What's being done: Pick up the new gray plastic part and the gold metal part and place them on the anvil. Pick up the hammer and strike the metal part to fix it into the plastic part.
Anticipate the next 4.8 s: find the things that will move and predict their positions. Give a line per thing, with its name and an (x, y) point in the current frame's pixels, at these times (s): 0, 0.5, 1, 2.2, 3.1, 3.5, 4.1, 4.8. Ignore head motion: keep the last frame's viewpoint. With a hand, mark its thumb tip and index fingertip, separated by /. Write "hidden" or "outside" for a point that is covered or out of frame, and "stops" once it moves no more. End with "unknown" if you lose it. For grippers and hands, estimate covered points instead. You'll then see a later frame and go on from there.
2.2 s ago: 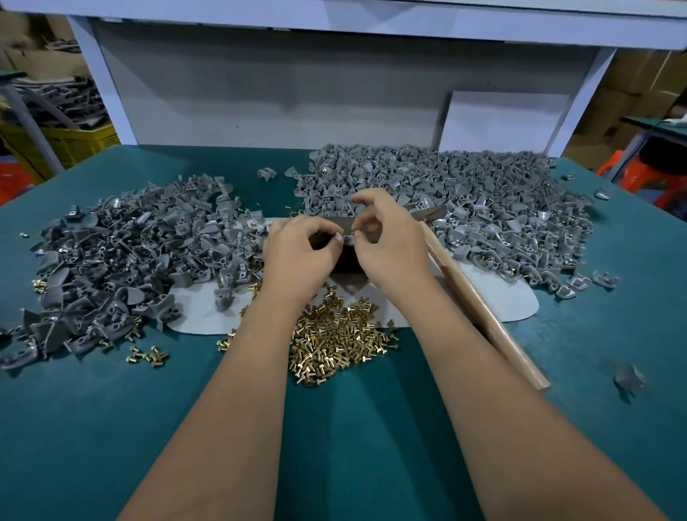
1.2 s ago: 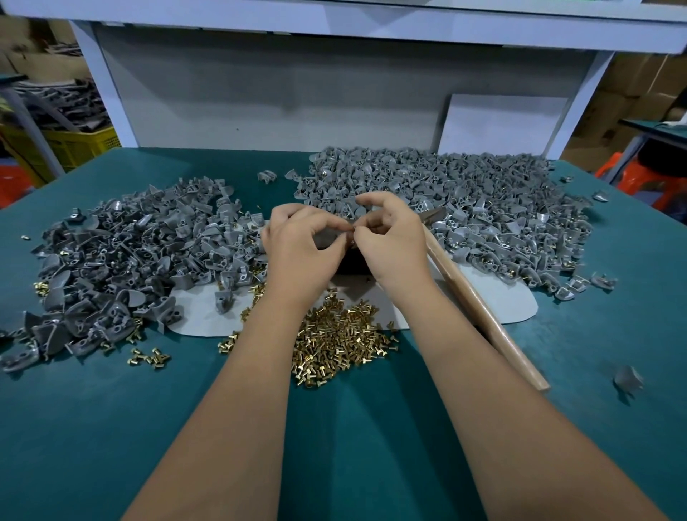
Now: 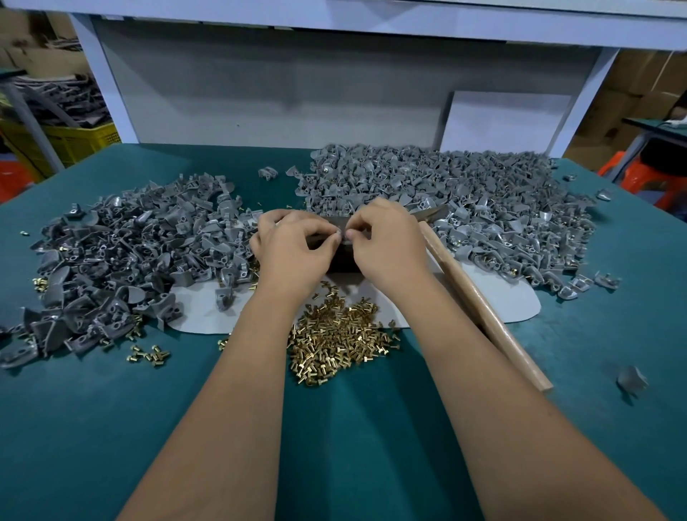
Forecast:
wooden-handled hammer: (474, 293) (474, 293) (474, 293) (474, 293) (435, 208) (478, 242) (461, 246) (459, 258)
right hand: (348, 228)/(345, 233) (347, 229)/(341, 233) (345, 227)/(341, 230) (361, 219)/(352, 216) (431, 216)/(425, 204) (416, 221)/(395, 174) (410, 221)/(386, 165) (412, 232)/(388, 174)

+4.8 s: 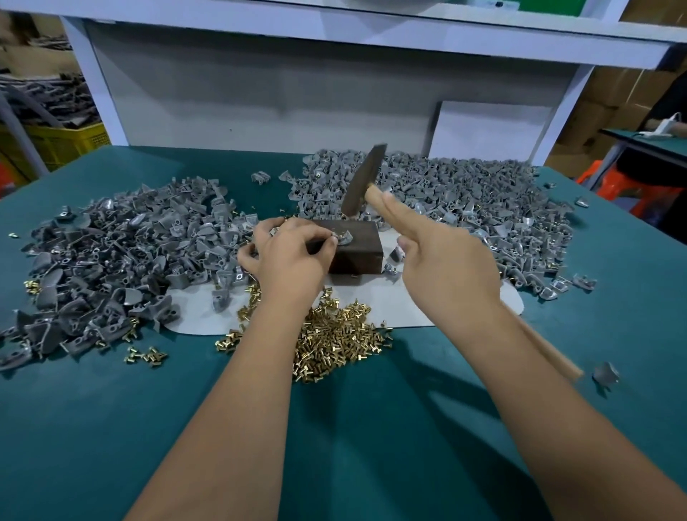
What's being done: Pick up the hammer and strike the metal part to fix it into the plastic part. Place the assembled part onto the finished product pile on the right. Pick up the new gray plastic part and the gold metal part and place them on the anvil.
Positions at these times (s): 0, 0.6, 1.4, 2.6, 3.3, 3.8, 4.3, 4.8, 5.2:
wooden-handled hammer: (449, 260) (425, 229) (465, 297) stops
gray plastic part: (343, 237) (345, 235) (402, 178) hidden hidden hidden hidden hidden hidden
gray plastic part: hidden hidden hidden (250, 223) (308, 221) (341, 236) stops
left hand: (333, 232)/(333, 235) (335, 230)/(339, 237) (325, 225)/(338, 227) (240, 227)/(246, 217) (298, 232)/(308, 206) (331, 243)/(344, 228) (337, 234)/(334, 232) stops
right hand: (404, 235)/(381, 181) (427, 236)/(431, 218) (392, 189)/(413, 172) (300, 282)/(294, 281) (361, 235)/(350, 225) (359, 234)/(353, 227) (354, 233)/(348, 230) (351, 236)/(345, 236) (348, 231)/(344, 234)

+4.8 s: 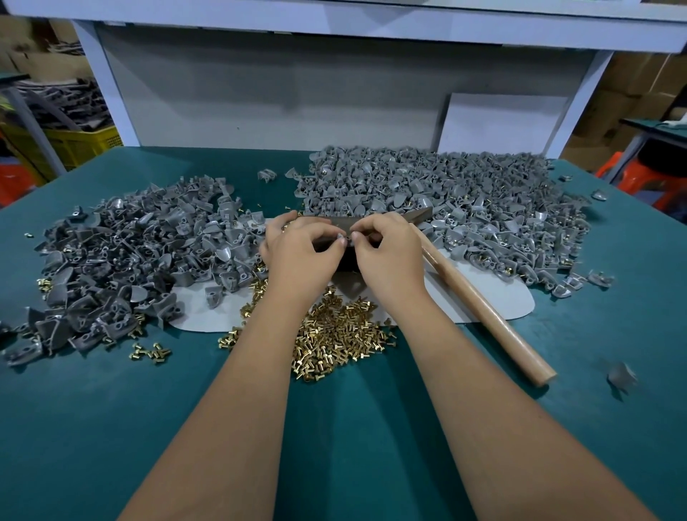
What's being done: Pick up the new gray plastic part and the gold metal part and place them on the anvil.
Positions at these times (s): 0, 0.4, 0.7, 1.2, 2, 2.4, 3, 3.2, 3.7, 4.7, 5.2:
right hand: (354, 233)/(348, 232) (352, 228)/(347, 231) (350, 229)/(345, 232) (348, 226)/(345, 231) (361, 223)/(345, 225) (347, 228)/(345, 231) (346, 227)/(344, 234) (346, 226)/(343, 234) (357, 216)/(347, 227) (348, 226)/(347, 232) (369, 207)/(349, 220)

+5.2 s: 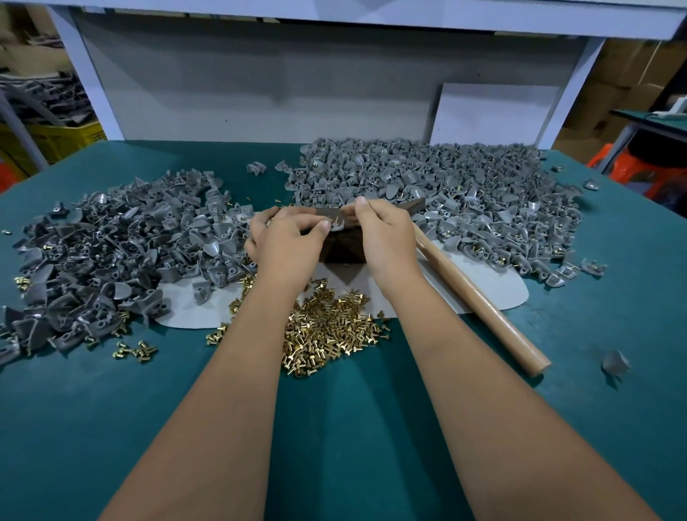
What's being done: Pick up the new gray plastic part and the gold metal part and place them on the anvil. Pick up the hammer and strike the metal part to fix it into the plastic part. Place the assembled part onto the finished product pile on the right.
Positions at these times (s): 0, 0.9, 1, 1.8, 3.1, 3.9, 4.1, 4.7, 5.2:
wooden-handled hammer: (466, 286) (466, 286) (466, 286) (466, 286) (455, 223) (455, 228) (456, 235) (445, 222) (463, 271)
right hand: (360, 198)/(340, 211) (340, 217)/(334, 223) (340, 216)/(334, 223) (351, 205)/(342, 219) (411, 195)/(398, 151) (401, 203)/(380, 158) (396, 214)/(372, 173) (394, 200)/(372, 158) (429, 241)/(425, 238)

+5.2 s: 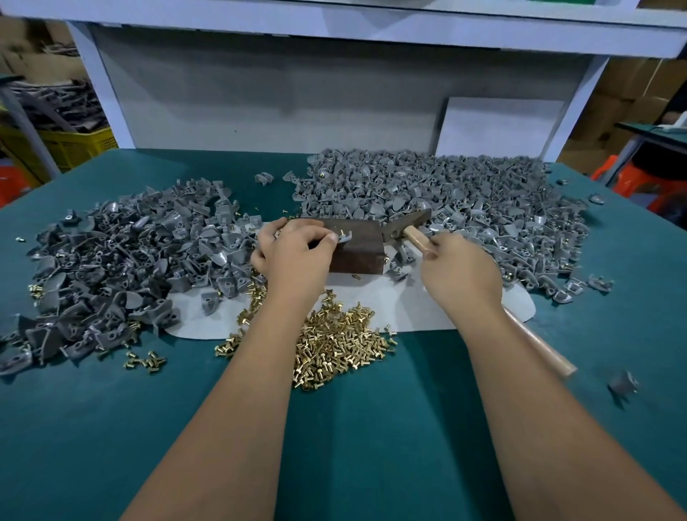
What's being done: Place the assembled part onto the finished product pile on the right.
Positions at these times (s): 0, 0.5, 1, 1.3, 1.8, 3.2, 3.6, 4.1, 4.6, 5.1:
wooden-handled hammer: (470, 286) (474, 297) (474, 297) (474, 297) (469, 290) (467, 240) (465, 236) (468, 282) (474, 299) (474, 299)
left hand: (331, 229)/(337, 234) (333, 233)/(336, 233) (334, 231)/(335, 233) (335, 232)/(336, 235) (337, 233)/(335, 237) (341, 231)/(338, 240) (340, 231)/(338, 238) (334, 230)/(338, 237) (336, 230)/(338, 240) (318, 223)/(333, 231)
right hand: (436, 255)/(432, 251) (343, 218)/(346, 232) (347, 224)/(347, 235) (348, 226)/(348, 237) (432, 265)/(444, 262) (403, 216)/(378, 184) (410, 205)/(387, 171) (435, 251)/(432, 258) (346, 234)/(352, 224) (399, 196)/(442, 182)

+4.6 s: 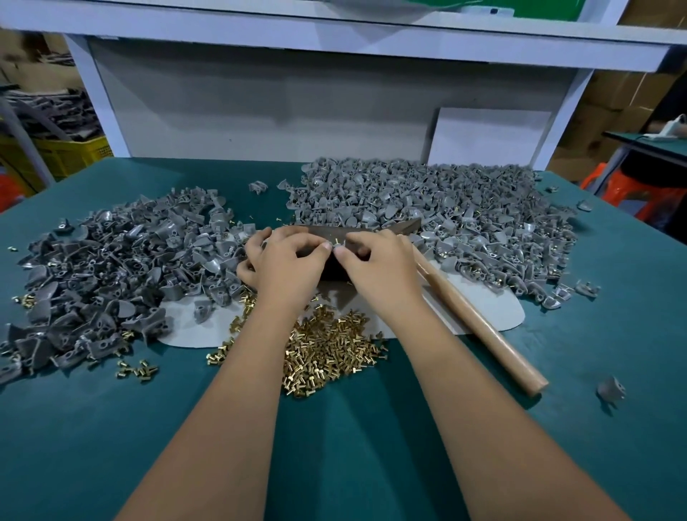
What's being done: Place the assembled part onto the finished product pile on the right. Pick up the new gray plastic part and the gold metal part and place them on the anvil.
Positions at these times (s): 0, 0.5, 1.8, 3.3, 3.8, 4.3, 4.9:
gray plastic part: hidden hidden (269, 243) (337, 245) stops
left hand: (328, 238)/(330, 248) (311, 231)/(326, 238) (265, 239)/(272, 229) (328, 239)/(332, 237) stops
right hand: (339, 242)/(344, 232) (390, 205)/(433, 190) (285, 296)/(284, 294) (341, 234)/(337, 231) (338, 235)/(334, 236) stops

